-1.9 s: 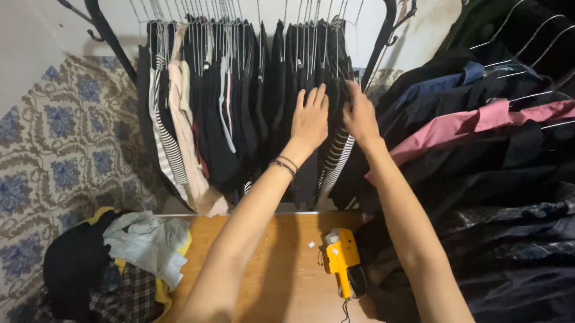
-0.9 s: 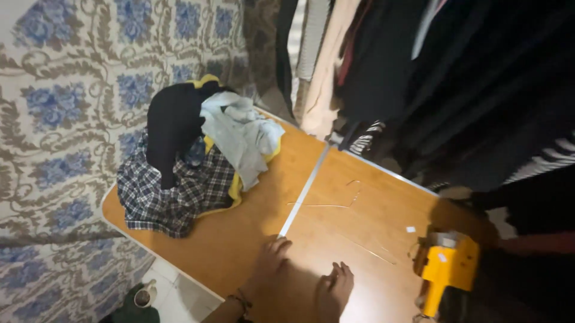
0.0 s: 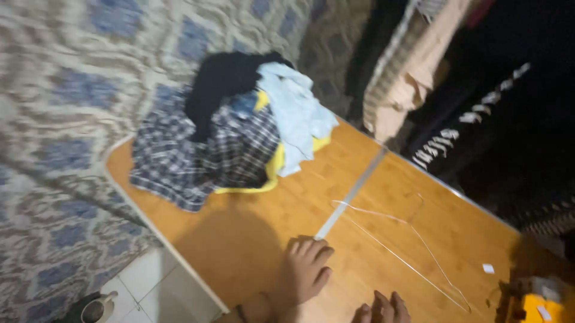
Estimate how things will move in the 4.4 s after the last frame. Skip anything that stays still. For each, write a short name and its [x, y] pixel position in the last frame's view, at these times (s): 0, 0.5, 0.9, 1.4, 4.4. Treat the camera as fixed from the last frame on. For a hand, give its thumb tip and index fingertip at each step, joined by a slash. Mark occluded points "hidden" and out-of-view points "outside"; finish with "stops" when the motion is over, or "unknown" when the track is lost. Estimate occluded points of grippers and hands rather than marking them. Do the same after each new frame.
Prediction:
black Taylor Swift T-shirt: [223, 83] [223, 83] [223, 83] [223, 83] [370, 76]
left hand: [331, 272]/[332, 251] [315, 281]/[318, 264] [318, 286]/[318, 273] [310, 277]/[315, 266] outside
right hand: [370, 295]/[379, 289] [368, 279]/[373, 281] [368, 290]/[371, 292] [370, 290]/[373, 292] [375, 302]/[383, 292]

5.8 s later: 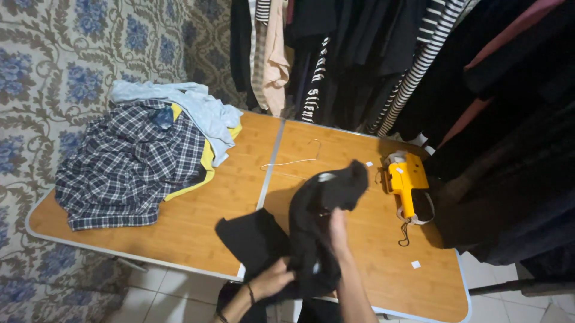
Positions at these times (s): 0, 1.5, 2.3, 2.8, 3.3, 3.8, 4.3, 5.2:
black Taylor Swift T-shirt: [310, 238] [297, 257] [307, 257] [319, 261] [310, 274] [304, 287] [327, 292] [300, 254]
left hand: [301, 271]/[307, 263] [273, 224]/[279, 219] [274, 211]/[274, 201] [252, 225]/[251, 209] [263, 250]/[258, 243] [262, 282]/[276, 252] [253, 256]/[270, 222] [252, 252]/[234, 249]
right hand: [337, 204]/[323, 197] [322, 227]/[320, 225] [356, 217]/[356, 209] [389, 224]/[394, 210] [373, 247]/[374, 226] [373, 284]/[368, 282] [401, 260]/[390, 252] [348, 277]/[369, 273]

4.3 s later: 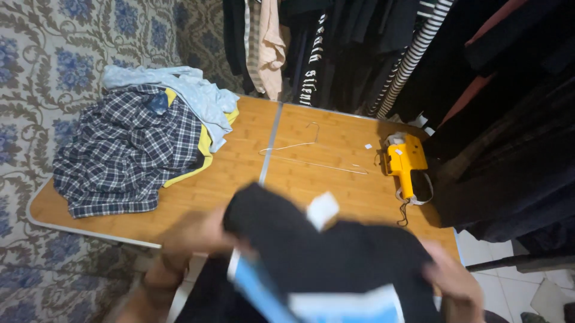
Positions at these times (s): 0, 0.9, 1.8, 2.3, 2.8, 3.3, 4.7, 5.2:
black Taylor Swift T-shirt: [323, 278] [297, 242] [289, 251] [291, 251] [294, 248] [291, 289] [292, 249] [291, 253]
left hand: [248, 245]/[265, 211] [249, 241]/[230, 238] [229, 252]/[217, 243] [234, 198]/[223, 189] [219, 170]/[220, 168] [113, 217]/[112, 210] [285, 196]/[283, 188] [287, 191]/[293, 184]
right hand: [397, 246]/[386, 238] [345, 263]/[366, 259] [350, 277]/[358, 291] [372, 216]/[378, 218] [389, 211]/[396, 210] [501, 246]/[513, 243] [303, 200]/[305, 190] [306, 196]/[310, 190]

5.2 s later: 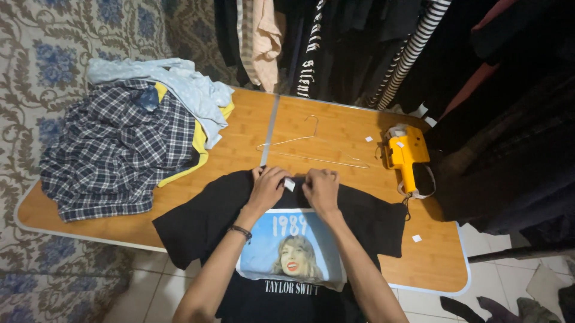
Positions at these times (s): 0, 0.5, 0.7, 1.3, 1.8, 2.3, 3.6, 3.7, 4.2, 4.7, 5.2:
right hand: [303, 188]/[307, 182] [306, 179]/[312, 172] [307, 179]/[311, 172] [307, 180]/[311, 173] [307, 180]/[311, 173] [294, 186]/[293, 179] [293, 186]/[293, 181] [293, 186]/[294, 181] [293, 187]/[294, 180] [299, 185]/[300, 182] [296, 187]/[295, 180]

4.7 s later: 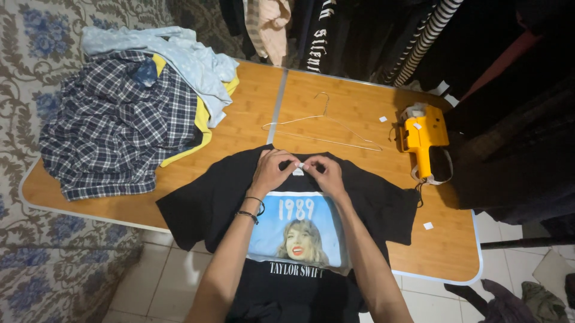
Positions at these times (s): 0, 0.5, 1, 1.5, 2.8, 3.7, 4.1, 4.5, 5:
small white sticker: [301, 166] [298, 166] [327, 152] [324, 154] [398, 161] [411, 173] [411, 173] hidden hidden
right hand: [305, 167]/[306, 164] [302, 169]/[302, 162] [326, 156]/[326, 155] [326, 154]/[327, 153] [404, 160]/[403, 159] [430, 172]/[430, 169] [428, 172]/[432, 171] [401, 165]/[407, 156] [296, 161]/[298, 166]

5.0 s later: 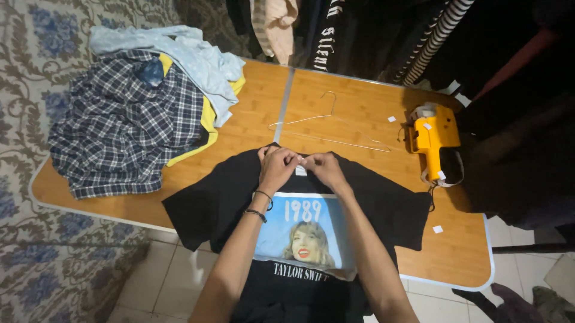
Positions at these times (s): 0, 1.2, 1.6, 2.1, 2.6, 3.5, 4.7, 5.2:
yellow price label gun: [434, 134] [434, 134] [433, 133] [424, 123] [345, 165] [333, 169] [406, 137] [417, 137]
left hand: [301, 158]/[295, 162] [298, 161]/[295, 152] [296, 163]/[297, 154] [292, 154]/[295, 152] [297, 166]/[296, 153] [291, 161]/[291, 146] [292, 162]/[296, 155] [288, 162]/[293, 154]
right hand: [303, 162]/[305, 166] [422, 150]/[424, 148] [418, 157]/[444, 151] [424, 155]/[437, 153] [375, 189]/[365, 185] [363, 188]/[370, 189] [412, 164]/[426, 157] [414, 164]/[436, 157]

